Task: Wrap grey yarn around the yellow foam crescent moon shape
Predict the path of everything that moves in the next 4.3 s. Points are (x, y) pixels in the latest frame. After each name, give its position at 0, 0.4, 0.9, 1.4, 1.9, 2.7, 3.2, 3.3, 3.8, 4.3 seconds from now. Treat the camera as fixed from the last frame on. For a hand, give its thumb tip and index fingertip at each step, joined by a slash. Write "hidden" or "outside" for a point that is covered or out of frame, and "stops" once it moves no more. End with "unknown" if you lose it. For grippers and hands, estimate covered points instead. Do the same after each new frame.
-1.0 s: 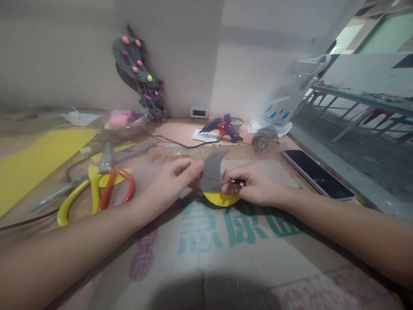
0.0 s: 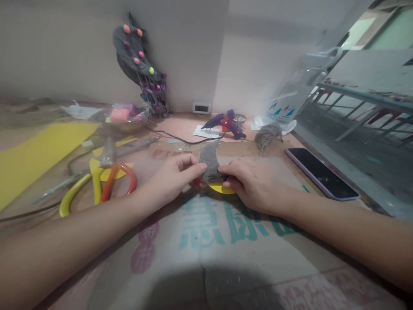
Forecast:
small metal thread snips: (227, 179) (228, 180) (228, 180) (229, 180) (226, 180) (226, 178) (231, 176) (232, 175) (237, 173) (243, 171)
left hand: (209, 165)/(200, 178) (210, 168)/(202, 180) (211, 167)/(202, 179) (210, 164)/(201, 177) (210, 165)/(200, 178) (209, 163)/(199, 177) (209, 164)/(200, 176) (210, 165)/(201, 177) (209, 162)/(205, 172) (210, 168)/(207, 184)
right hand: (227, 176)/(218, 174) (226, 178)/(221, 176) (225, 179)/(224, 179) (226, 179)/(223, 178) (226, 181)/(225, 181) (224, 177)/(224, 177) (222, 181)/(224, 179) (221, 180)/(224, 181) (228, 171)/(227, 174) (225, 169)/(226, 175)

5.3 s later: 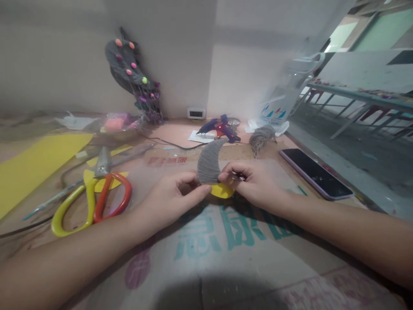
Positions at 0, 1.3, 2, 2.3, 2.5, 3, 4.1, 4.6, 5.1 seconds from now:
small metal thread snips: (237, 177) (235, 177) (228, 183) (228, 183) (228, 183) (228, 183) (227, 183) (226, 183) (223, 184)
left hand: (211, 187)/(212, 193) (204, 175)/(199, 191) (202, 175)/(199, 189) (202, 175)/(197, 189) (203, 175)/(199, 190) (203, 175)/(200, 189) (203, 175)/(201, 188) stops
right hand: (218, 176)/(222, 185) (214, 181)/(226, 191) (224, 184)/(220, 181) stops

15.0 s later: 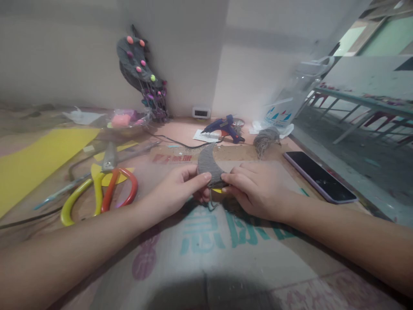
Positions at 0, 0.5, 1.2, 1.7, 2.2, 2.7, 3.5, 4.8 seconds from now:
yellow foam crescent wrapped in grey yarn: (209, 169) (210, 168) (212, 165) (216, 160) (212, 163) (216, 158) (213, 162) (208, 166)
small metal thread snips: (226, 184) (229, 182) (243, 180) (251, 171) (246, 175) (250, 172) (245, 177) (229, 183)
left hand: (216, 176)/(212, 187) (216, 175)/(213, 186) (216, 180)/(214, 187) (212, 176)/(217, 180) (214, 178)/(207, 190) (212, 174)/(206, 183) (210, 177)/(211, 182) (210, 170)/(204, 187)
right hand: (228, 184)/(224, 183) (231, 183)/(225, 181) (230, 175)/(230, 181) (232, 168)/(236, 177) (230, 172)/(231, 178) (233, 167)/(235, 175) (229, 172)/(231, 178) (228, 183)/(226, 182)

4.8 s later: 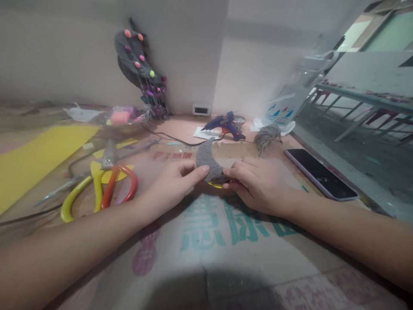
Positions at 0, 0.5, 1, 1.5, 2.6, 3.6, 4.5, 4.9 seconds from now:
small metal thread snips: (230, 180) (230, 180) (231, 178) (229, 180) (233, 179) (228, 180) (232, 170) (241, 174)
left hand: (210, 167)/(204, 184) (211, 168)/(201, 185) (210, 169)/(200, 185) (211, 169)/(200, 185) (212, 169)/(203, 184) (211, 169)/(201, 184) (210, 166)/(210, 178) (216, 177)/(216, 184)
right hand: (228, 180)/(226, 180) (226, 180)/(228, 182) (228, 178)/(228, 179) (227, 181)/(227, 182) (229, 179)/(228, 179) (227, 180)/(228, 181) (230, 176)/(230, 170) (232, 176)/(232, 182)

